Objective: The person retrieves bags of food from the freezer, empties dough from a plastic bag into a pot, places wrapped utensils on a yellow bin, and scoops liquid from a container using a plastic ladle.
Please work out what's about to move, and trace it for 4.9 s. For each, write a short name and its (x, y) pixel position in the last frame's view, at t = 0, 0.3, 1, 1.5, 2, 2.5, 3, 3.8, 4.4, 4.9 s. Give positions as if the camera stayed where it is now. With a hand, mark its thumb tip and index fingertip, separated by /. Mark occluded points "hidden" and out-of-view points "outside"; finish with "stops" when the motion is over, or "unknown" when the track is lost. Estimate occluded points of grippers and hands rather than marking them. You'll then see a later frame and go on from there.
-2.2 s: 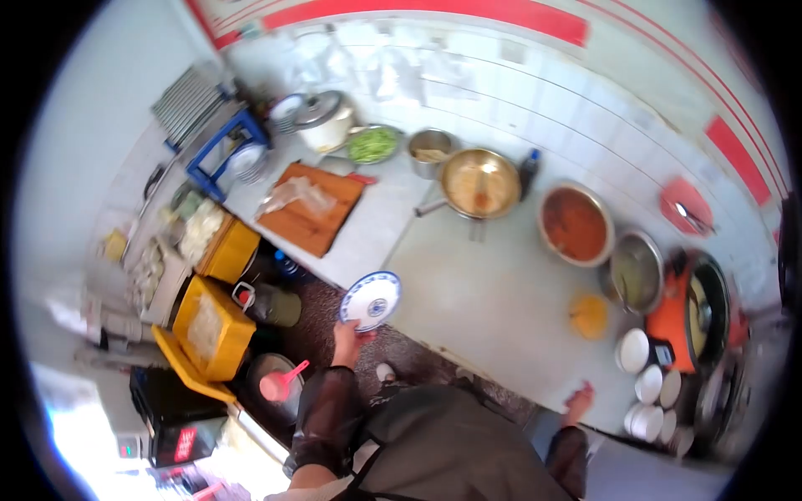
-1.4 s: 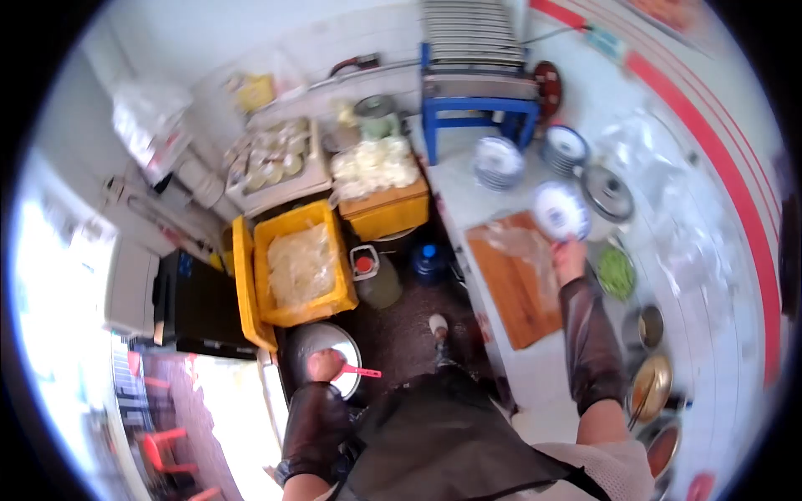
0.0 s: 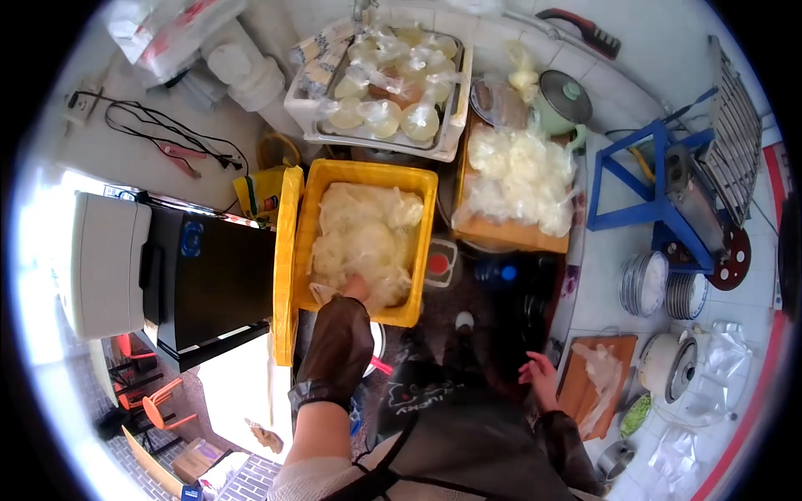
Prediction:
yellow bin lid: (287, 266) (288, 248) (342, 239) (374, 243) (374, 243) (374, 243) hidden hidden hidden hidden
clear plastic glove: (601, 380) (601, 380) (601, 380) (601, 380) (626, 373) (616, 376) (619, 403) (622, 413) (622, 413) hidden
left hand: (360, 286)/(354, 275) (309, 282)/(291, 256) (395, 271)/(385, 245) (526, 336)/(531, 324) (599, 369)/(599, 366) (613, 364)/(614, 350) (612, 402)/(631, 393) (693, 340)/(685, 339) (656, 382)/(655, 376) (609, 468)/(608, 463)
right hand: (535, 363)/(532, 354) (511, 345)/(506, 338) (510, 358)/(505, 353) (597, 417)/(605, 417) (641, 424)/(647, 420) (609, 399)/(617, 394) (614, 452)/(620, 452) (666, 424)/(665, 420) (624, 451)/(625, 446) (328, 468)/(325, 465)

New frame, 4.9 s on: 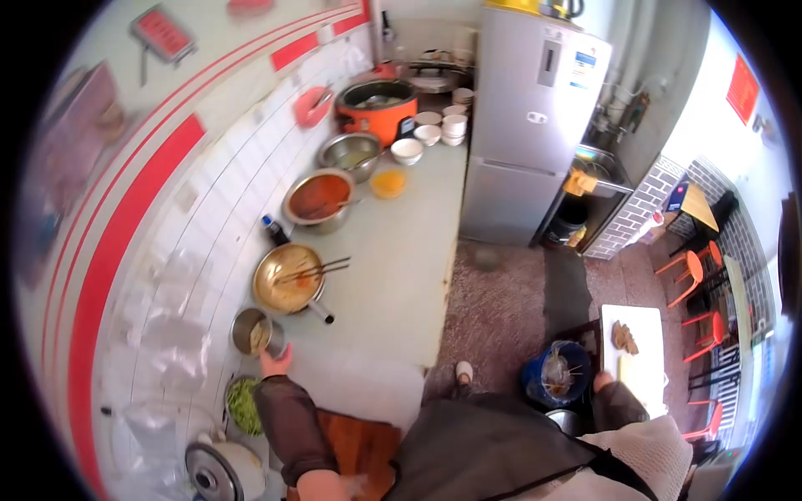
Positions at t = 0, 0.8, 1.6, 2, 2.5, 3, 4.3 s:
small steel bowl of food pieces: (257, 334) (270, 328) (395, 187) (395, 184) (395, 191) (395, 199) (399, 220)
metal ladle: (376, 100) (376, 100) (374, 103) (383, 92) (394, 91) (449, 92) (439, 110)
left hand: (270, 344)/(269, 340) (303, 328)/(295, 323) (421, 178)/(410, 185) (423, 173)/(411, 180) (421, 182)/(413, 186) (419, 193)/(414, 196) (419, 215)/(415, 213)
right hand: (595, 372)/(596, 374) (497, 202)/(494, 202) (361, 111)/(360, 115) (397, 101)/(397, 101) (418, 94)/(412, 93) (460, 99)/(456, 99) (468, 110)/(469, 107)

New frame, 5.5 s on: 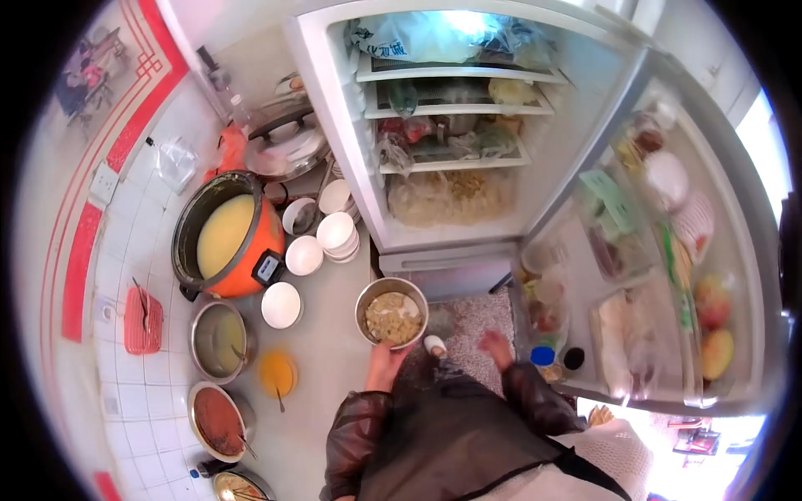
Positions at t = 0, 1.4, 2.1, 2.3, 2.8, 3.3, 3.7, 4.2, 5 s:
small steel bowl of food pieces: (391, 313) (450, 205) (443, 215) (449, 208) (444, 211) (437, 215) (439, 211) (386, 274) outside
large clear bag of tan food pieces: (451, 198) (451, 198) (451, 198) (451, 198) (451, 198) (451, 198) (428, 184) (436, 196) (449, 214)
left hand: (395, 338)/(396, 324) (452, 216)/(455, 214) (441, 231)/(445, 228) (447, 224)/(452, 220) (441, 229)/(445, 223) (433, 235)/(439, 230) (437, 229)/(442, 224) (392, 297)/(396, 289) outside
right hand: (488, 332)/(485, 333) (451, 209)/(441, 198) (443, 179)/(444, 169) (453, 181)/(457, 171) (454, 207)/(443, 196) (443, 188)/(445, 178) (443, 193)/(446, 184) (389, 265)/(391, 263) (386, 460)/(390, 457)

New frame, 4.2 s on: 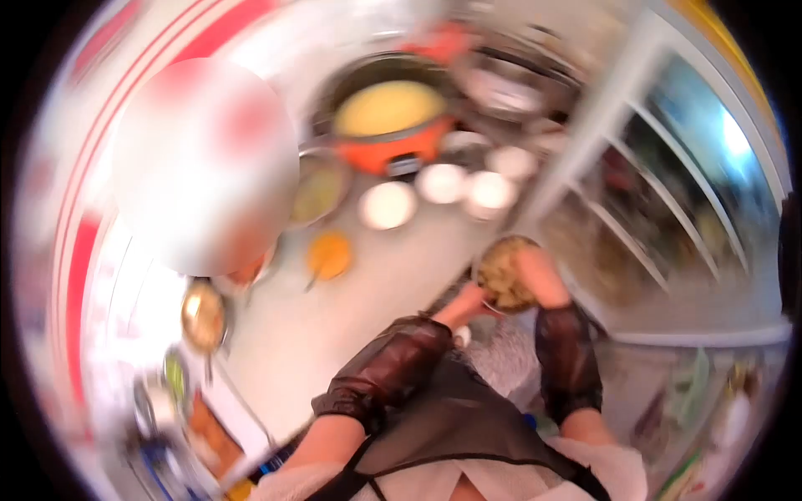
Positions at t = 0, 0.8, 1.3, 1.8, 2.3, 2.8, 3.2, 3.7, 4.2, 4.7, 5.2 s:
small steel bowl of food pieces: (509, 273) (172, 374) (175, 365) (177, 356) (179, 348) stops
silver refrigerator door: (689, 413) (689, 413) (689, 413) (689, 413) (689, 413) (689, 413) (667, 440) (663, 398) (648, 340) (653, 458) (653, 458)
large clear bag of tan food pieces: (600, 245) (589, 270) stops
left hand: (493, 293)/(501, 288) (182, 390)/(182, 381) (192, 344)/(187, 338) (169, 358)/(159, 352) (209, 391)/(196, 369) unknown
right hand: (518, 268)/(520, 267) (353, 403)/(358, 403) (462, 447)/(461, 447) (434, 432)/(438, 432) (441, 455)/(442, 459) (497, 474)/(502, 477) (520, 466)/(525, 466) (486, 431)/(493, 425) (470, 398)/(476, 393) (515, 472)/(517, 468) (527, 476)/(526, 473)

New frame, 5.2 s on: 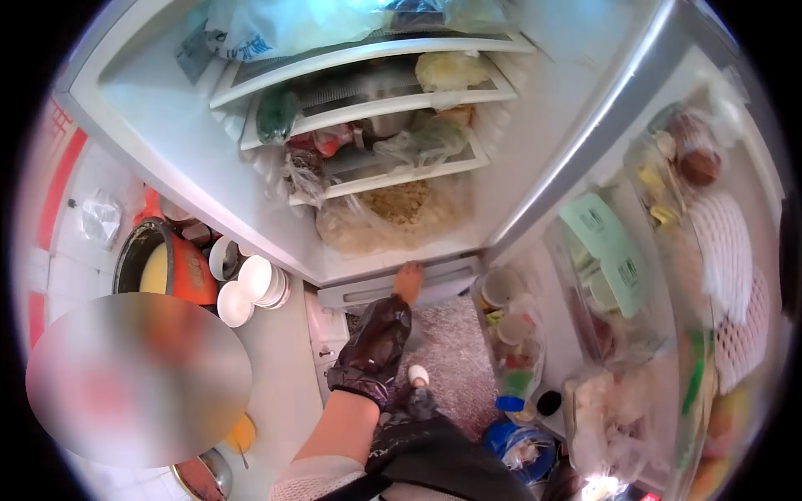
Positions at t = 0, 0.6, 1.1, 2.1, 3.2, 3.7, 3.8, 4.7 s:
silver refrigerator door: (652, 288) (652, 288) (426, 305) (396, 176) hidden hidden hidden (363, 172)
left hand: (416, 275)/(418, 268) (370, 383)/(372, 377) outside (345, 373)/(322, 348) (534, 185)/(537, 187) (557, 203)/(543, 194) (559, 198)/(546, 191) (390, 425)/(387, 418)
right hand: (556, 417)/(554, 413) (520, 415)/(517, 410) (407, 457)/(403, 453) (540, 351)/(538, 345) (542, 193)/(533, 189) (572, 201)/(569, 191) (573, 201)/(571, 191) (403, 350)/(395, 333)

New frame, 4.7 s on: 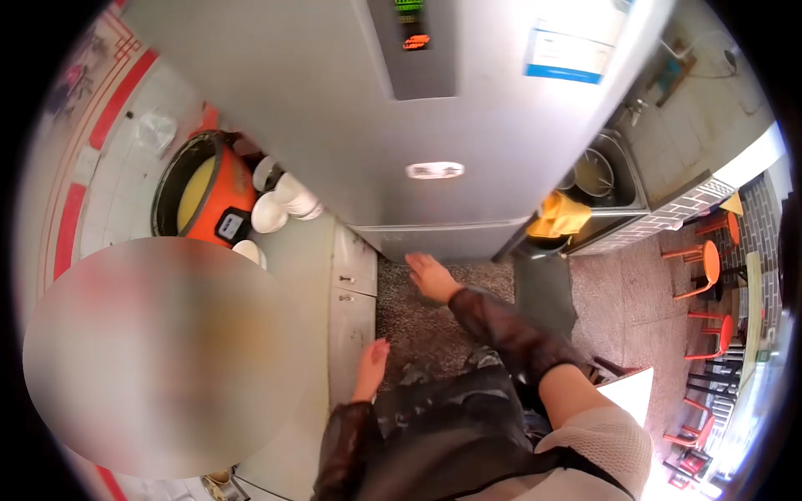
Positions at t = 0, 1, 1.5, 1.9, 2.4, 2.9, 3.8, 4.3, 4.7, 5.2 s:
silver freezer door: (439, 242) (522, 298) stops
translucent freezer drawer: hidden hidden hidden (436, 227) (437, 224) (440, 246) (442, 257) (440, 255) (441, 257) (438, 233)
left hand: (385, 350)/(385, 343) (353, 202)/(328, 191) (429, 284)/(425, 271) (429, 269)/(427, 257) (416, 271)/(412, 259) (426, 255)/(429, 256) (419, 251)/(412, 245) (403, 234)/(405, 230) (419, 247)/(409, 237) (424, 267)/(412, 256)
right hand: (416, 275)/(411, 256) (529, 373)/(531, 356) (454, 280)/(456, 271) (450, 229)/(450, 228) (450, 225)/(447, 227) (453, 255)/(451, 256) (450, 272)/(450, 268) (449, 271)/(449, 266) (449, 273)/(448, 271) (447, 241)/(445, 242)

